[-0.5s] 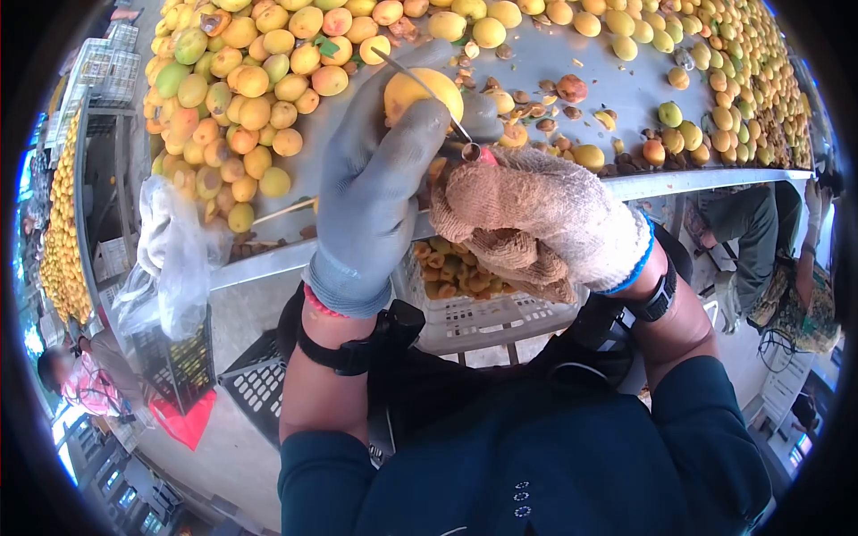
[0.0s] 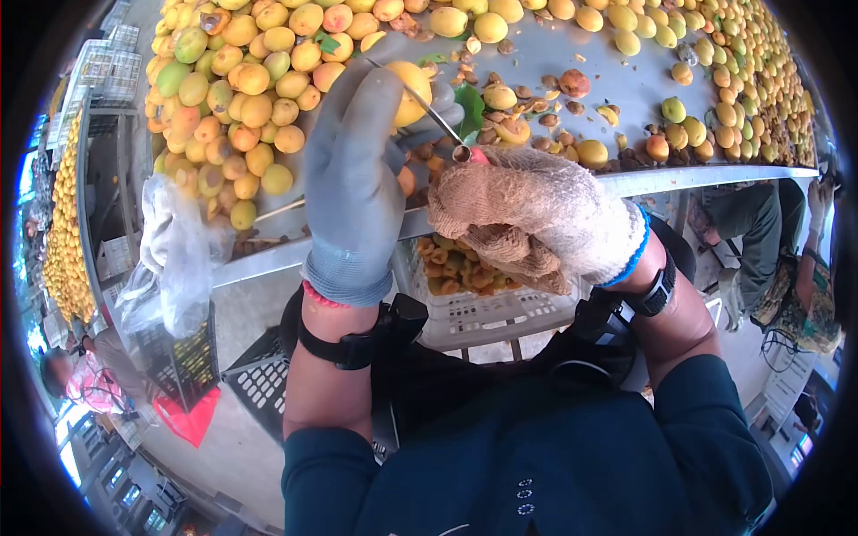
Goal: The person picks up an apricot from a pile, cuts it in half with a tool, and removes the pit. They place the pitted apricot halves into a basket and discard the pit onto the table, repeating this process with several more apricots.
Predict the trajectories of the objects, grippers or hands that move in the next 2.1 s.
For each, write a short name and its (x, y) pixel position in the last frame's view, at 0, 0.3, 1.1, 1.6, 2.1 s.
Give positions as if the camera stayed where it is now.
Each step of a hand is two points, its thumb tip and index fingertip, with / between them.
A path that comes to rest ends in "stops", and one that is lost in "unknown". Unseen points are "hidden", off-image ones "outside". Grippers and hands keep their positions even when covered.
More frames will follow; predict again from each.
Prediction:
yellow apricot: (405, 92) (416, 110) (432, 103) (466, 124) (438, 122)
red-handled knife: (442, 123) (441, 143) (456, 132) (517, 58) (520, 170)
cut apricot half: hidden hidden hidden (490, 99) (495, 224)
left hand: (373, 87)/(409, 72) (381, 87)/(439, 86) (407, 141)/(416, 98) (432, 111)/(472, 111) (409, 109)/(453, 111)
right hand: (455, 182)/(461, 227) (436, 186)/(435, 217) (486, 197)/(450, 223) (489, 116)/(495, 101) (507, 217)/(487, 190)

